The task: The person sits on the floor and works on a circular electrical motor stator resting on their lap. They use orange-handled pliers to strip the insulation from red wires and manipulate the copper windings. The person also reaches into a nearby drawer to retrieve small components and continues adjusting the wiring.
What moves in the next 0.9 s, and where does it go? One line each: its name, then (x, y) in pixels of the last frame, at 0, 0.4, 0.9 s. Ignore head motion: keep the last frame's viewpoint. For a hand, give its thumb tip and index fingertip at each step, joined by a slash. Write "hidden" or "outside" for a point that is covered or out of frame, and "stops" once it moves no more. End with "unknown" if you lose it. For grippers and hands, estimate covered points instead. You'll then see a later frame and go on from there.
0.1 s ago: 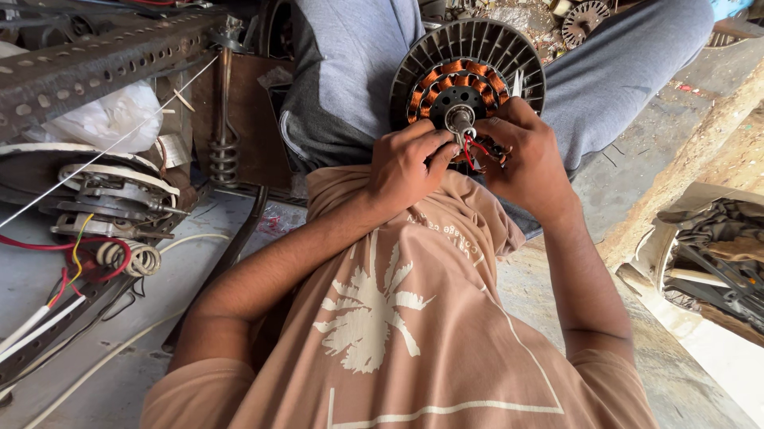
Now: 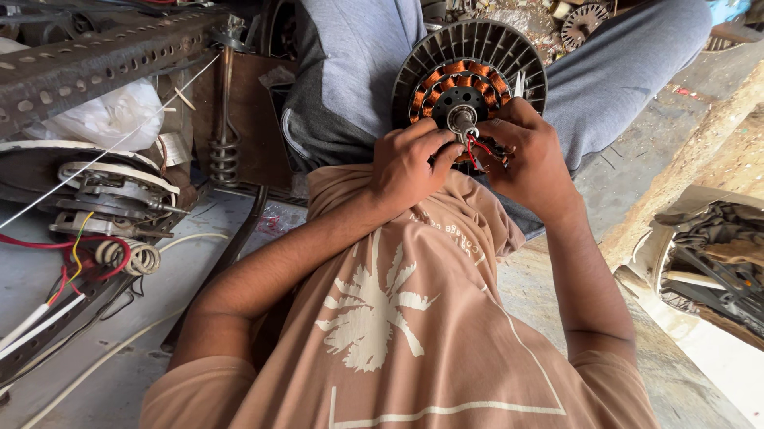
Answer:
right hand: (479, 153)/(475, 124) (464, 155)/(478, 142) (460, 152)/(467, 146)

